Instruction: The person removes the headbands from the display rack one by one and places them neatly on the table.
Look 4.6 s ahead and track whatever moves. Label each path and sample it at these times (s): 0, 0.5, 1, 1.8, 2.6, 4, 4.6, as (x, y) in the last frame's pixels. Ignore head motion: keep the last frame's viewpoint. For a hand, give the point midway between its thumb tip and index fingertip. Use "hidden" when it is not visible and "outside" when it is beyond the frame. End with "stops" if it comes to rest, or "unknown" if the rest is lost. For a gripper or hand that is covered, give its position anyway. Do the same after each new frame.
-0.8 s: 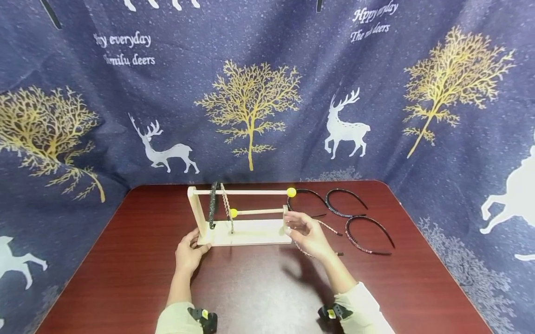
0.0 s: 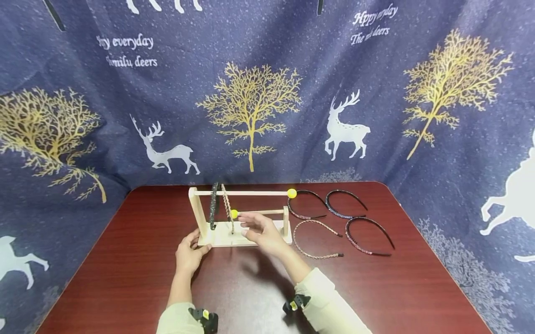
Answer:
beige braided headband: (227, 207) (229, 207) (243, 196) (262, 180) (283, 173) (271, 223) (237, 267)
right hand: (241, 224) (231, 227) (240, 217) (263, 207) (283, 204) (262, 257) (242, 289)

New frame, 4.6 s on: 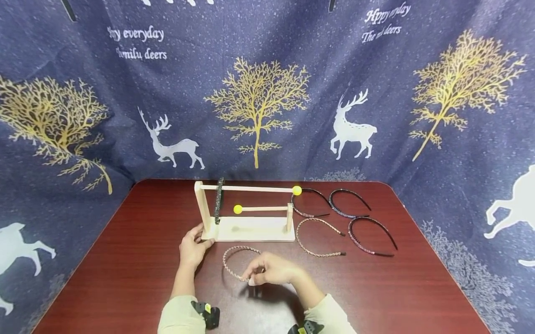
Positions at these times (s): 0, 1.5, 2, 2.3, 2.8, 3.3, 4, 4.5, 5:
wide black sparkly headband: (218, 200) (218, 200) (218, 200) (218, 200) (225, 200) (233, 185) (266, 178) (291, 174) (315, 175)
right hand: (246, 284) (240, 279) (230, 228) (222, 213) (225, 211) (234, 201) (265, 195) (289, 192) (313, 194)

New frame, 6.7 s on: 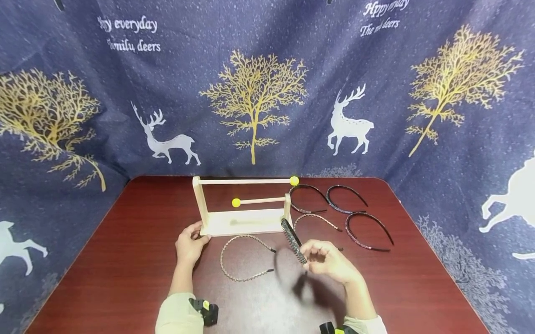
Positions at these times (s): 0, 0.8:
wide black sparkly headband: (293, 241) (297, 264)
right hand: (303, 265) (301, 287)

